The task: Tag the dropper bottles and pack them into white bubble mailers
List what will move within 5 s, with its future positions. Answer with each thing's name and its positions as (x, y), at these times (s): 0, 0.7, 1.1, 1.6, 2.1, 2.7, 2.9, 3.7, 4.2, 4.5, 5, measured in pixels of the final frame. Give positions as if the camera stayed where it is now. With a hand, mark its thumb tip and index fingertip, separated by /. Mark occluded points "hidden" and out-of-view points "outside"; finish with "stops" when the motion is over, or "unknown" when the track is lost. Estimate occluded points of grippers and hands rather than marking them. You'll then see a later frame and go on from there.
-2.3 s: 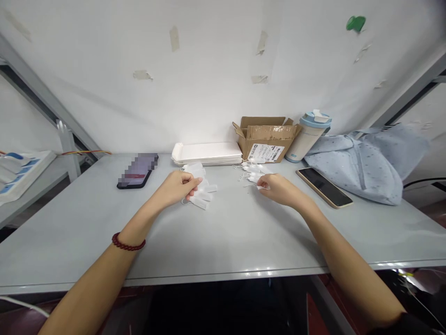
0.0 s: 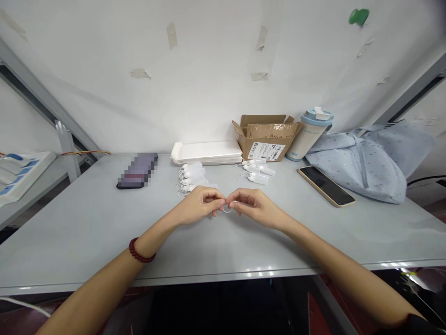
small translucent dropper bottle with white cap: (236, 204) (238, 211) (236, 200) (230, 189) (230, 192) (229, 192) (229, 190) (202, 181) (201, 182) (201, 182) hidden
small translucent dropper bottle with white cap: (259, 178) (259, 178) (259, 178) (259, 178) (259, 178) (259, 178) (259, 178) (259, 178) (259, 179) (258, 181) (248, 187)
left hand: (227, 202)/(226, 210) (233, 213)/(231, 221) (226, 202)/(225, 209) (218, 189)/(215, 196) (218, 191)/(216, 199) (219, 194)/(218, 198) (219, 195)/(219, 195) (193, 181)/(188, 190) (192, 186)/(185, 197) (194, 182)/(186, 194) (205, 180)/(198, 191)
right hand: (231, 205)/(226, 207) (234, 210)/(235, 209) (232, 195)/(233, 201) (238, 189)/(234, 193) (238, 191)/(235, 196) (236, 192)/(233, 195) (237, 191)/(233, 191) (254, 185)/(251, 179) (262, 183)/(261, 179) (260, 185)/(261, 181) (246, 189)/(249, 191)

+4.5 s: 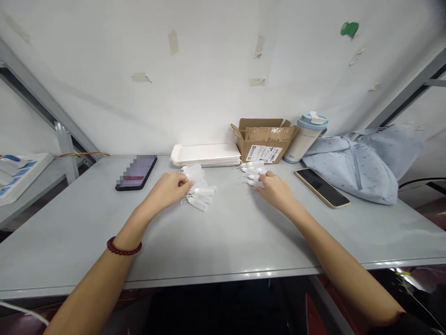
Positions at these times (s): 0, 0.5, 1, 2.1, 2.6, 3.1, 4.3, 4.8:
small translucent dropper bottle with white cap: (256, 182) (247, 188) (235, 196) (238, 198) (238, 197) (232, 198) (234, 195) (232, 194)
left hand: (193, 184)/(185, 196) (204, 182)/(197, 193) (222, 198)/(218, 207) (223, 193)/(222, 198) (224, 192)/(222, 198) (226, 192)/(224, 199) (224, 189)/(222, 197) (225, 189)/(223, 196)
right hand: (258, 187)/(259, 183) (245, 191)/(247, 192) (235, 197)/(235, 200) (233, 198)/(231, 200) (233, 198)/(231, 199) (231, 197)/(228, 201) (232, 196)/(228, 198) (232, 194)/(230, 196)

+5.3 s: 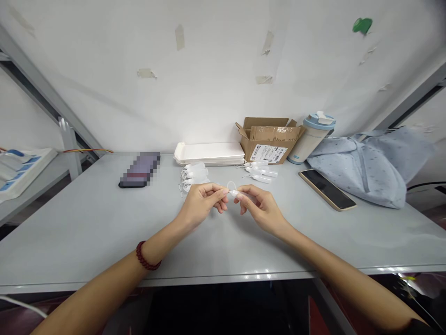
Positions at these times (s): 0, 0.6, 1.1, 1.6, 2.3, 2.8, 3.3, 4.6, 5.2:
small translucent dropper bottle with white cap: (239, 195) (240, 192) (241, 193) (240, 196) (240, 193) (215, 179) (211, 189) (212, 191) hidden
small translucent dropper bottle with white cap: (263, 179) (263, 179) (263, 179) (263, 179) (263, 179) hidden hidden (264, 181) (247, 192)
left hand: (231, 190)/(229, 198) (232, 193)/(232, 192) (226, 188)/(227, 194) (227, 192)/(227, 201) (231, 194)/(229, 192) (202, 178)/(202, 179) (193, 185)/(192, 189) (199, 177)/(193, 190) (218, 186)/(215, 195)
right hand: (237, 196)/(233, 196) (238, 192)/(234, 194) (239, 192)/(235, 194) (237, 196)/(233, 199) (238, 193)/(234, 195) (247, 184)/(244, 182) (256, 186)/(250, 178) (265, 184)/(262, 181) (241, 195)/(239, 189)

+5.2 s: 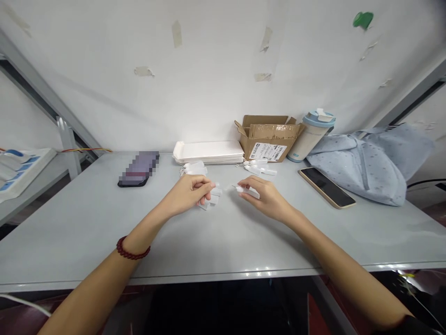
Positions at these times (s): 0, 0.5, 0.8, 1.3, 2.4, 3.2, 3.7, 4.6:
small translucent dropper bottle with white cap: (246, 191) (243, 196) (243, 196) (242, 198) stops
left hand: (217, 184)/(214, 194) (220, 187)/(216, 197) (219, 186)/(216, 195) (226, 192)/(222, 201) stops
right hand: (241, 193)/(238, 188) (235, 200)/(233, 194) (234, 200)/(233, 197) (233, 203)/(232, 199) (232, 205)/(234, 205) (233, 204)/(235, 207) (233, 204)/(236, 208) (232, 205)/(233, 203)

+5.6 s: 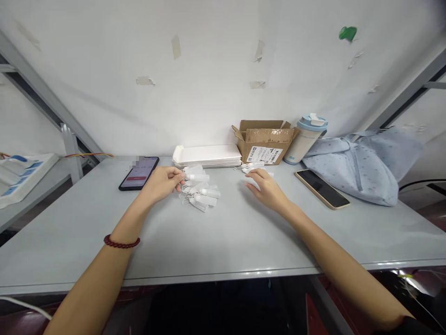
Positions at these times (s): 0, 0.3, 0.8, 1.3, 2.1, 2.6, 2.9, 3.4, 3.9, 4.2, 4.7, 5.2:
small translucent dropper bottle with white cap: hidden hidden hidden (260, 174) (262, 180) (252, 187) (239, 200) (238, 202) stops
left hand: (188, 175)/(184, 182) (187, 176)/(183, 185) (185, 172)/(183, 180) (186, 173)/(184, 180) (187, 172)/(187, 180) (208, 181)/(207, 188) (228, 199)/(226, 206) (219, 189)/(214, 196) (227, 196)/(222, 208) (226, 194)/(223, 205) (226, 194)/(223, 205) (228, 198)/(224, 208)
right hand: (246, 183)/(242, 178) (252, 181)/(247, 174) (251, 183)/(247, 175) (252, 182)/(246, 178) (264, 183)/(257, 182) (246, 182)/(247, 189) (233, 197)/(232, 204) stops

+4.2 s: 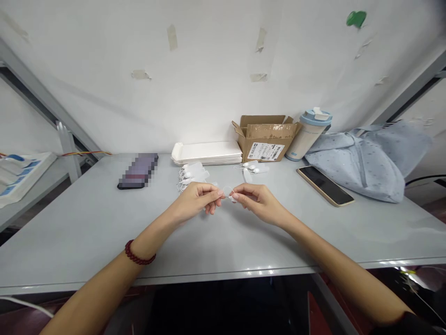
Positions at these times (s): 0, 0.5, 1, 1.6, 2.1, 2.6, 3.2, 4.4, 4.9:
small translucent dropper bottle with white cap: (238, 197) (238, 198) (236, 199) (237, 196) (221, 198) (205, 184) (205, 185) hidden hidden
small translucent dropper bottle with white cap: (247, 175) (247, 175) (247, 175) (247, 175) (247, 175) (247, 175) (244, 178) (237, 187) (235, 189)
left hand: (226, 192)/(223, 204) (226, 193)/(223, 204) (229, 196)/(224, 207) (224, 190)/(220, 204) (207, 187)/(205, 194) (191, 180)/(190, 186) (185, 172)/(185, 181) (218, 188)/(217, 195) (219, 189)/(219, 195)
right hand: (233, 195)/(230, 199) (233, 195)/(230, 200) (230, 196)/(230, 202) (231, 194)/(229, 197) (236, 188)/(235, 188) (242, 191)/(241, 180) (248, 185)/(244, 185) (240, 186)/(237, 184) (238, 187)/(234, 187)

